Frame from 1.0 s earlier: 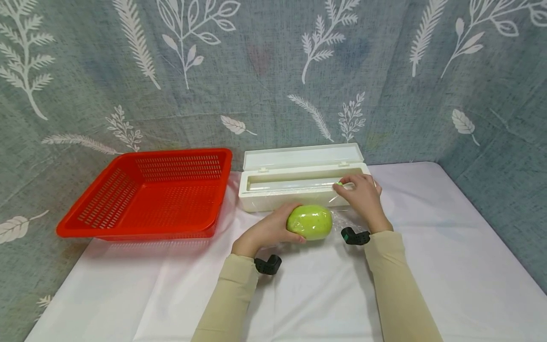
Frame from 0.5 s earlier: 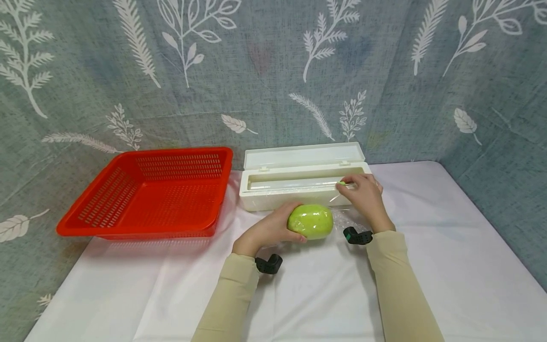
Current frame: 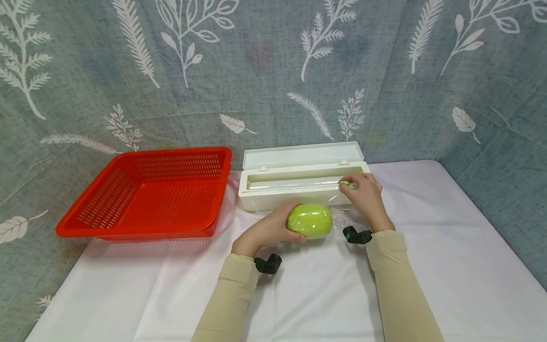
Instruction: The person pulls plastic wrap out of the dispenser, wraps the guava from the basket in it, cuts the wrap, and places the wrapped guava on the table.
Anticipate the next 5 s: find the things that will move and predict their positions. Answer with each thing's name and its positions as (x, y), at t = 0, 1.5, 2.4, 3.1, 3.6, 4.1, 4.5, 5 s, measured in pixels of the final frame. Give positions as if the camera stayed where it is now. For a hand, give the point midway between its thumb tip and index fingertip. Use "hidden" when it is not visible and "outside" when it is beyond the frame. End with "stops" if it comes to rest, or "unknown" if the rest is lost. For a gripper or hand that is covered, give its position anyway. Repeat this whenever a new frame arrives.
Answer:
green cutter slider: (344, 183) (356, 182) (366, 182) hidden hidden (370, 180) stops
right hand: (330, 183) (337, 176) (350, 170) (356, 167) (323, 183) (305, 209) (305, 206) (307, 204)

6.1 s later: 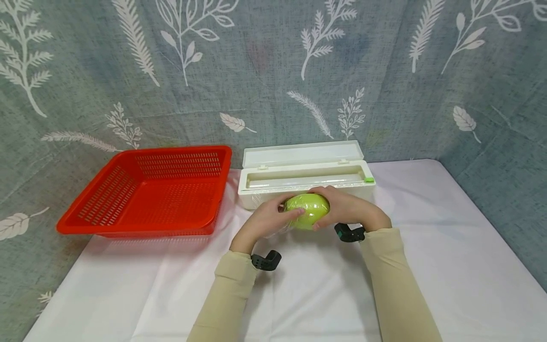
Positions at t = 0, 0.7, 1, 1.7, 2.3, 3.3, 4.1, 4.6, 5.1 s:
green guava: (307, 211) (308, 211) (309, 211) (309, 213) (307, 224) (315, 222) (312, 220) (304, 225) (302, 226)
clear plastic wrap sheet: (305, 206) (294, 212) (293, 212) (293, 212) (293, 223) (314, 220) (312, 218) (304, 223) (304, 225)
left hand: (290, 202) (260, 203) (261, 201) (261, 205) (259, 215) (304, 224) (302, 223) (298, 220) (293, 219)
right hand: (299, 210) (301, 210) (301, 211) (302, 213) (299, 224) (302, 217) (300, 216) (297, 224) (295, 230)

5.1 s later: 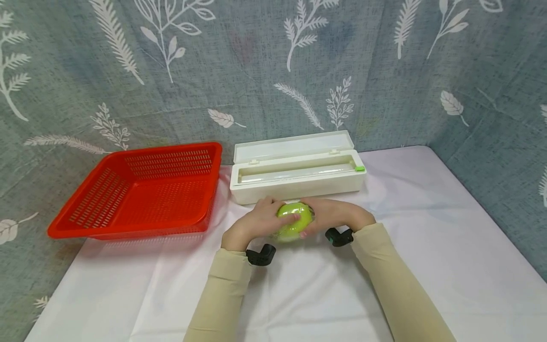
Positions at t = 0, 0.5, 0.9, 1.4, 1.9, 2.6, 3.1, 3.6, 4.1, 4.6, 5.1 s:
green guava: (293, 219) (289, 217) (294, 215) (293, 213) (287, 212) stops
clear plastic wrap sheet: (295, 218) (295, 216) (302, 213) (301, 210) (296, 205) (292, 209) stops
left hand: (284, 212) (281, 197) (294, 214) (291, 211) (285, 210) stops
right hand: (286, 223) (293, 224) (304, 222) (303, 205) (291, 200) stops

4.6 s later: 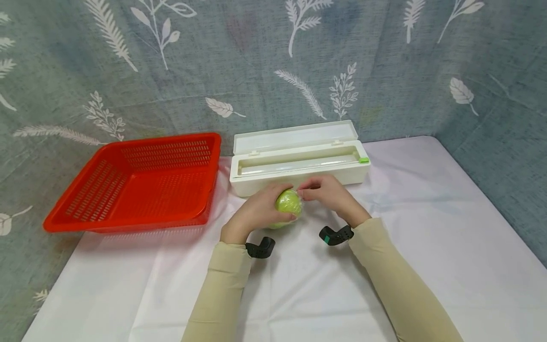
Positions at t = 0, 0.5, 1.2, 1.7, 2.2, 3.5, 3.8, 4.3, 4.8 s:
right hand: (288, 192) (289, 194) (291, 195) (288, 198) (288, 197) (287, 196) (287, 195) (289, 199) (289, 203)

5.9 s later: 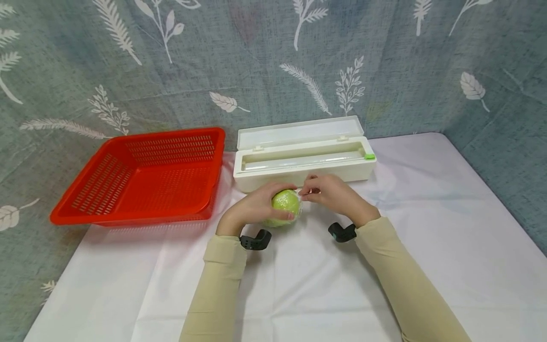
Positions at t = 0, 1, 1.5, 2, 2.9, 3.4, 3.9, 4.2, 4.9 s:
green guava: (283, 206) (283, 204) (280, 206) (282, 203) (289, 199) (293, 197) stops
left hand: (285, 202) (284, 195) (280, 183) (259, 196) (254, 198) (257, 198) (256, 197) (259, 202) (261, 203)
right hand: (291, 199) (278, 202) (274, 204) (276, 202) (285, 197) stops

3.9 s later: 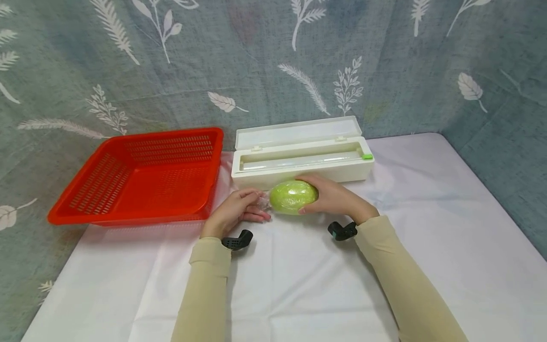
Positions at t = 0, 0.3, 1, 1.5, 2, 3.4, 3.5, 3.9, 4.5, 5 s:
left hand: (254, 197) (257, 202) (259, 203) (257, 202) (259, 207) (258, 202) (257, 203) (255, 212) (259, 213) (258, 208)

